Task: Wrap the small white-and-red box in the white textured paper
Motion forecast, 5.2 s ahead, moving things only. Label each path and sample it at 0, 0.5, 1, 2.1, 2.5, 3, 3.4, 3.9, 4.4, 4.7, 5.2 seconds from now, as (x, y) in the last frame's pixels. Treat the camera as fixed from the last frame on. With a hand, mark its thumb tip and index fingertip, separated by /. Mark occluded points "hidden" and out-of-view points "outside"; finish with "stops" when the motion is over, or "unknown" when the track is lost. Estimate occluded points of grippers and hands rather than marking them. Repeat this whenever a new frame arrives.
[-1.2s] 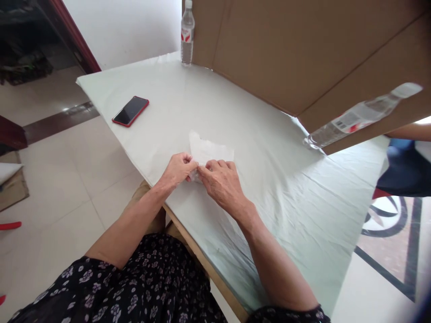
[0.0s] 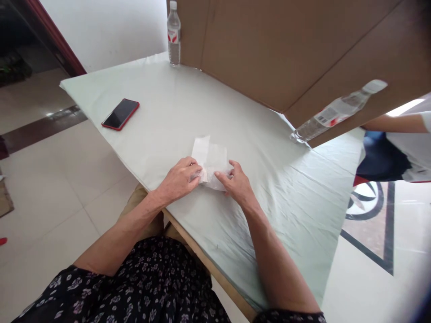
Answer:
white textured paper: (211, 161) (210, 159) (209, 156) (204, 159) (203, 157) (205, 155) (204, 158) (201, 174) stops
left hand: (197, 175)/(202, 173) (198, 175)/(202, 177) (197, 176)/(203, 174) (200, 173)/(200, 169) (202, 172)/(208, 170) (202, 172)/(206, 169) (198, 172)/(197, 166) (197, 173)/(195, 169) (189, 184)/(196, 174) (196, 175)/(195, 174) (199, 179)/(202, 170)
right hand: (215, 171)/(227, 160) (212, 170)/(225, 153) (206, 164)/(226, 150) (207, 158)/(214, 151) (201, 156)/(209, 156) (203, 151)/(203, 151) (202, 157)/(201, 155) (204, 176)/(199, 172) (202, 186)/(198, 173) (205, 173)/(201, 177) (200, 178)/(199, 170)

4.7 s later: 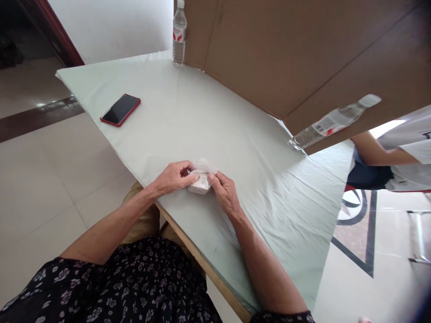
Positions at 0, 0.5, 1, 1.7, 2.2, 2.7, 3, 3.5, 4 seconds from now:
left hand: (197, 177)/(196, 176) (201, 181)/(204, 172) (197, 186)/(200, 161) (199, 186)/(200, 161) (199, 183)/(201, 161) (200, 177)/(200, 159) (199, 177)/(200, 158) (199, 175)/(198, 157) (198, 170)/(199, 159)
right hand: (207, 175)/(202, 178) (202, 180)/(200, 171) (204, 182)/(203, 173) (206, 178)/(202, 174) (203, 182)/(213, 160) (206, 174)/(209, 163) (209, 161)/(208, 157) (207, 165)/(206, 166) (202, 177)/(197, 179)

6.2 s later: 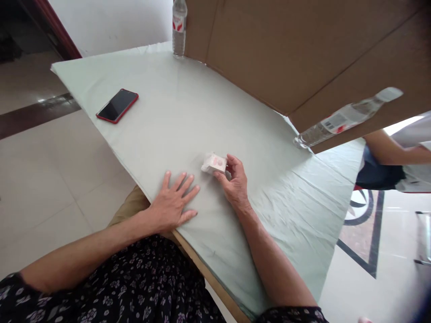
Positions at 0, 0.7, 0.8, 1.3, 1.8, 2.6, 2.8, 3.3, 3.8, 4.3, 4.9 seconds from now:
white textured paper: (213, 164) (208, 166) (206, 168) (203, 169) (203, 170) (203, 169) (205, 166) (210, 166) (209, 163) (209, 164) (214, 159)
small white-and-red box: (217, 164) (209, 167) (207, 168) (204, 169) (204, 170) (203, 169) (206, 166) (208, 171) (206, 174) (205, 177) (207, 171)
left hand: (196, 211)/(198, 188) (198, 175)/(206, 146) (199, 176)/(206, 147) (195, 177)/(205, 149) (194, 177)/(206, 148) (194, 177)/(207, 149) (195, 174)/(207, 146) (199, 177)/(207, 150) (200, 174)/(208, 157) (196, 169)/(206, 153) (202, 166)/(199, 157)
right hand: (214, 171)/(224, 154) (206, 174)/(215, 153) (204, 177)/(212, 156) (203, 180)/(214, 157) (205, 179)/(211, 161) (211, 159)/(206, 162) (214, 149)/(210, 153) (225, 131)/(222, 136) (244, 128)/(240, 130) (221, 161)/(221, 166) (224, 154)/(223, 160)

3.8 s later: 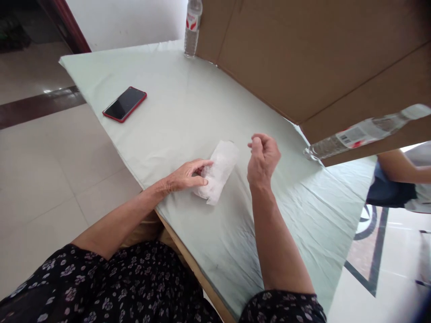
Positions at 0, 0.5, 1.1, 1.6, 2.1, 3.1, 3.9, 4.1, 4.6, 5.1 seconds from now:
white textured paper: (217, 171) (217, 171) (222, 167) (223, 160) (214, 160) (212, 167) stops
small white-and-red box: (213, 183) (211, 186) (214, 179) (214, 173) (214, 173) (213, 173) (268, 190) stops
left hand: (207, 182)/(216, 164) (203, 178)/(214, 161) (208, 174)/(206, 164) (188, 160)/(189, 161) (189, 156)/(192, 146) (198, 195)/(207, 169) (209, 184)/(211, 159) (204, 187)/(206, 158) (198, 193)/(200, 160) (200, 184)/(203, 162)
right hand: (256, 138)/(252, 139) (229, 169)/(229, 174) (233, 163)/(231, 169) (243, 163)/(241, 168) (233, 165)/(233, 159) (211, 180)/(215, 161) (227, 179)/(227, 163) (212, 172)/(219, 157) (215, 174)/(224, 160) (222, 173)/(227, 159)

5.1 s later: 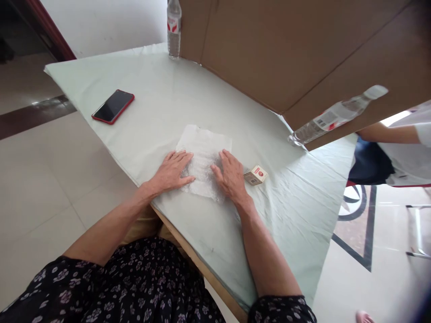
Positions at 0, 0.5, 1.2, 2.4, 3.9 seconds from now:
white textured paper: (203, 161) (203, 161) (203, 161) (207, 153) (210, 155)
small white-and-red box: (255, 176) (250, 172) (204, 163) (204, 164) (206, 169)
left hand: (193, 177)/(194, 156) (193, 178)/(192, 153) (193, 179)/(194, 152) (189, 171)/(191, 174) (204, 162)/(202, 165)
right hand: (212, 164)/(217, 151) (247, 174)/(253, 165) (206, 171)/(203, 154) (207, 181)/(207, 179) (210, 166)/(213, 169)

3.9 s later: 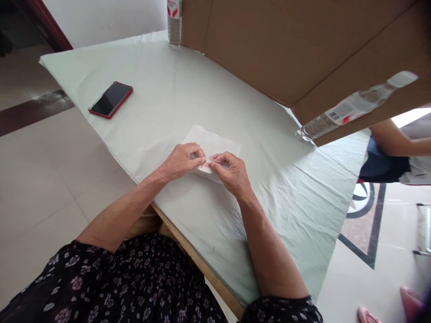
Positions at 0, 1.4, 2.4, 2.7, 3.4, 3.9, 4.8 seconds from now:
white textured paper: (211, 152) (210, 151) (212, 150) (216, 151) (219, 152) (219, 159) (217, 155)
left hand: (205, 159)/(203, 163) (191, 159)/(197, 150) (187, 162)/(184, 162) (187, 161)/(184, 161) unknown
right hand: (211, 163)/(214, 167) (205, 171)/(199, 169) (198, 170)/(198, 167) (198, 168)/(197, 167) (210, 174)/(201, 157) (231, 178)/(235, 174) (215, 165)/(230, 146)

